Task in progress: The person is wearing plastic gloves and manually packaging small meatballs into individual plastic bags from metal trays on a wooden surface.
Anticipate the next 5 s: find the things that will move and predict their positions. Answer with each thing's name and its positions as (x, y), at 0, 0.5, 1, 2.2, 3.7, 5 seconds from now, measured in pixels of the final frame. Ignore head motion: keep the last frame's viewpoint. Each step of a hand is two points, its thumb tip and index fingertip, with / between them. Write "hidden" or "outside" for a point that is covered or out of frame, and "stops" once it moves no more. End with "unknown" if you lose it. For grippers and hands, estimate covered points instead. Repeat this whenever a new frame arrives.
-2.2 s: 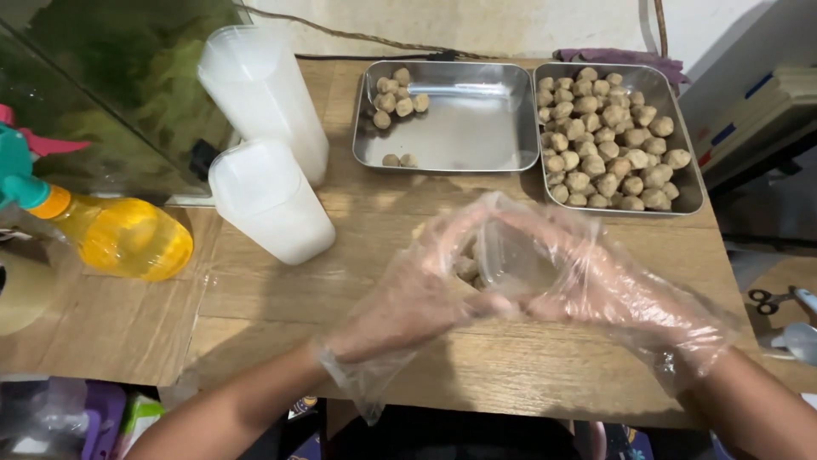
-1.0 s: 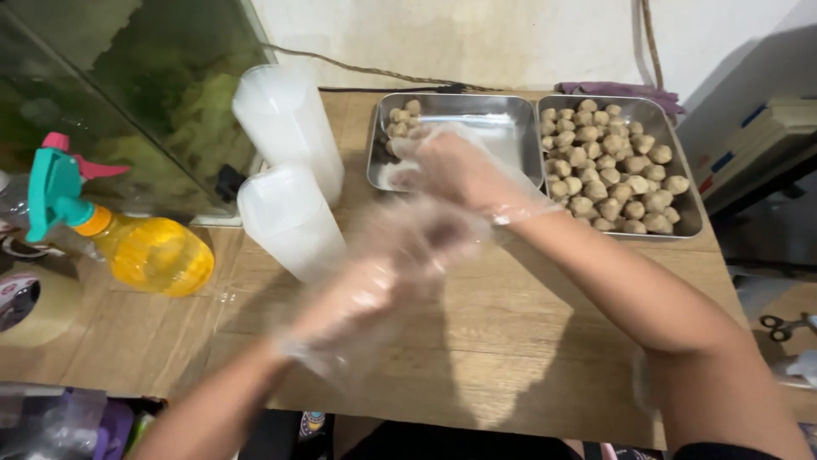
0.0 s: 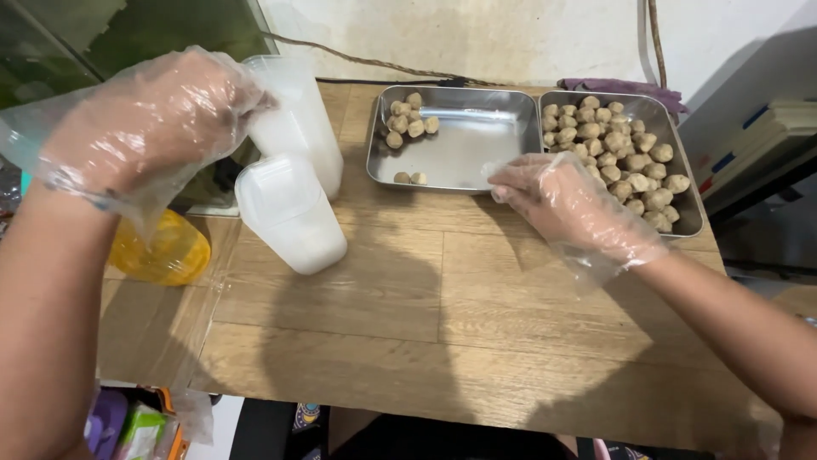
small clear plastic container: hidden (260, 85) (456, 231) (479, 260) stops
clear plastic lid: (276, 192) (276, 192) (276, 192) (276, 192) (276, 192) (325, 159)
pair of meatballs: (410, 178) (436, 162) (460, 147) (470, 259) stops
pair of meatballs: (424, 126) (424, 126) (424, 126) (459, 150) (492, 264) (492, 264)
left hand: (251, 116)/(217, 147) (223, 107)/(218, 125) (437, 239)/(420, 247) (414, 216)/(419, 194) (438, 163)/(444, 160) (362, 227)/(335, 107)
right hand: (497, 191)/(486, 181) (402, 178)/(385, 177) (456, 157)/(447, 150) (456, 171)/(453, 157) (523, 217)/(511, 212) (507, 220)/(508, 155)

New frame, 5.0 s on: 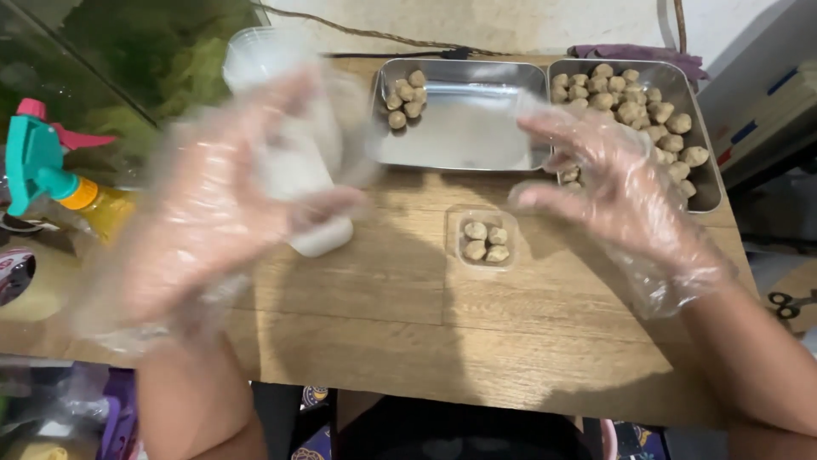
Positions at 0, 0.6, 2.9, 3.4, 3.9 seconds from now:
clear plastic lid: (319, 138) (495, 225) hidden hidden hidden
small clear plastic container: hidden hidden (242, 69) (481, 287) (500, 296)
left hand: (360, 210)/(328, 81) (456, 222)/(473, 208) (178, 86)/(182, 100) (464, 299)/(447, 313) (365, 225)/(222, 193)
right hand: (514, 200)/(516, 131) (506, 234)/(497, 206) (598, 217)/(533, 208) (528, 217)/(511, 196) (426, 126)/(395, 97)

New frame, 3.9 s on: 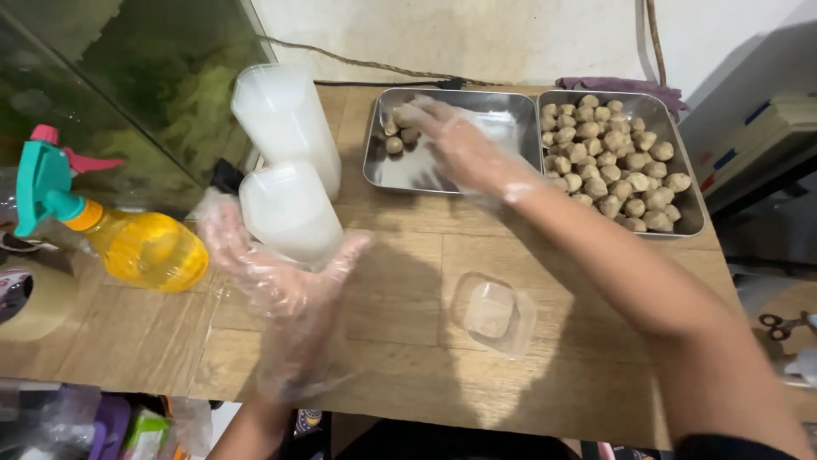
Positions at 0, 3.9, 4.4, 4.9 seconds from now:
clear plastic lid: (282, 198) (282, 198) (282, 198) (321, 193)
handful of meatballs: (403, 120) (513, 307) (506, 303) (504, 315)
left hand: (372, 243)/(237, 211) (298, 237)/(337, 211) (304, 245)/(317, 182) (312, 241)/(340, 144)
right hand: (430, 149)/(400, 122) (537, 335)/(506, 306) (552, 306)/(499, 290) (537, 342)/(515, 310)

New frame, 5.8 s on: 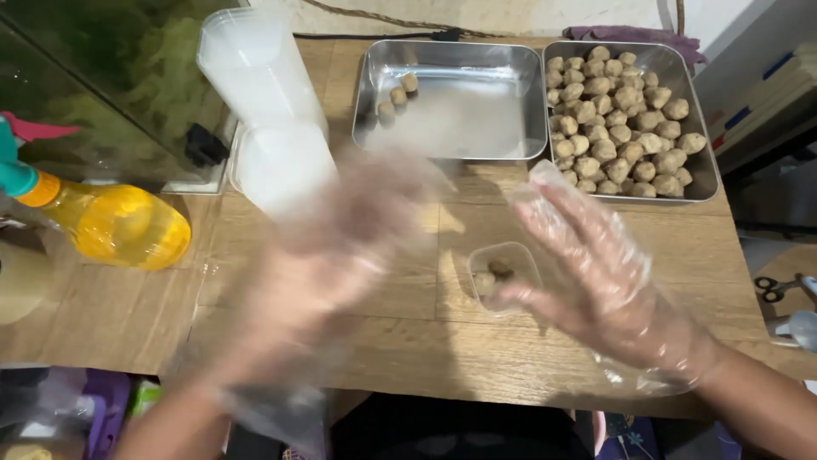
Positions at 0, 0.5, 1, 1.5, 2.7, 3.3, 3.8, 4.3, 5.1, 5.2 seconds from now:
small clear plastic container: (504, 277) (512, 277) (499, 274) (489, 259) hidden hidden hidden hidden hidden hidden
clear plastic lid: (406, 172) (518, 264) (501, 266) (492, 250) hidden hidden hidden hidden hidden hidden
small clear plastic container: hidden hidden hidden hidden hidden (232, 50) (488, 242) (498, 250) (484, 235) (487, 236)
pair of meatballs: (403, 89) (403, 89) (403, 89) (403, 89) (403, 89) (403, 89) (403, 89) (403, 89) (482, 238) hidden
left hand: (379, 195)/(413, 120) (496, 297)/(502, 249) (478, 300)/(472, 246) (461, 261)/(467, 220) (389, 193)/(399, 187) (165, 78)/(174, 99) (446, 235)/(443, 246) (484, 284)/(481, 271) (461, 264)/(459, 266) (463, 264)/(467, 267)
right hand: (488, 287)/(522, 204) (499, 300)/(477, 245) (511, 278)/(474, 232) (527, 253)/(503, 199) (415, 158)/(400, 137) (503, 172)/(496, 162) (506, 154)/(494, 138) (429, 103)/(412, 86) (485, 253)/(481, 240) (488, 248)/(483, 236)

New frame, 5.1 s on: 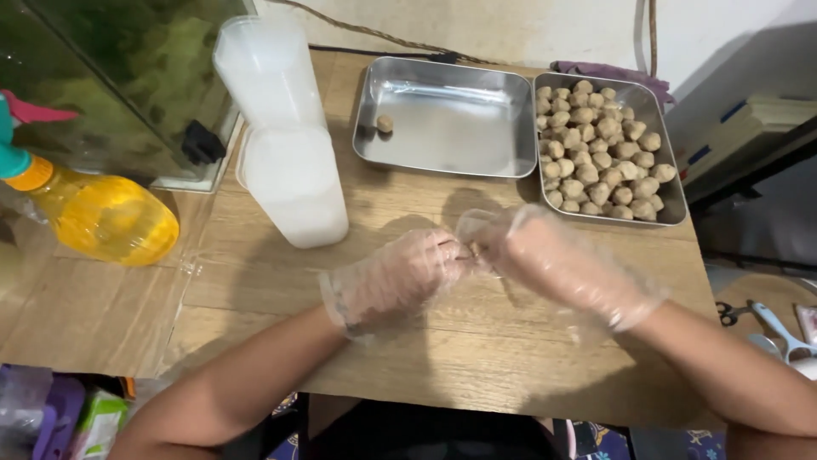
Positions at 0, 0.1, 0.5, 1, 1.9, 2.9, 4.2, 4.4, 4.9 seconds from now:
clear plastic lid: (287, 160) (287, 160) (287, 160) (287, 160) (287, 160) (287, 160) (492, 233) (478, 235) (469, 240)
meatball: (384, 124) (384, 124) (384, 124) (382, 119) (488, 253) (488, 253) hidden hidden hidden
left hand: (457, 269)/(454, 272) (459, 269)/(462, 273) (454, 267)/(465, 264) (469, 269)/(468, 245) (472, 276)/(478, 237) (305, 200)/(284, 219) (479, 275)/(487, 201) (463, 297)/(451, 213) (444, 242)/(447, 227)
right hand: (479, 261)/(475, 248) (481, 256)/(476, 244) (493, 245)/(486, 235) (377, 138)/(375, 124) (503, 195)/(487, 193) (526, 226)/(504, 215) (509, 222)/(494, 215) (503, 242)/(491, 225) (489, 243)/(477, 227)

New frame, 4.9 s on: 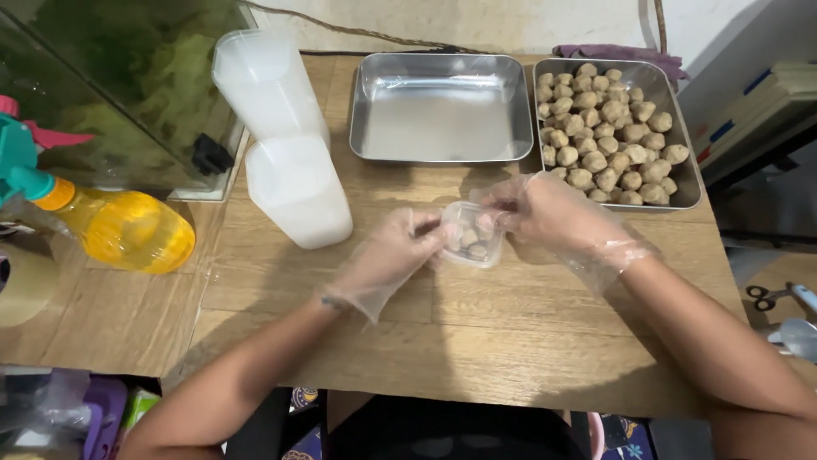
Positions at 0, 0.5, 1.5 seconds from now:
left hand: (446, 235)/(450, 221) (475, 237)/(472, 211) (567, 301)/(575, 266)
right hand: (491, 234)/(479, 219) (478, 217)/(479, 209) (478, 124)/(481, 124)

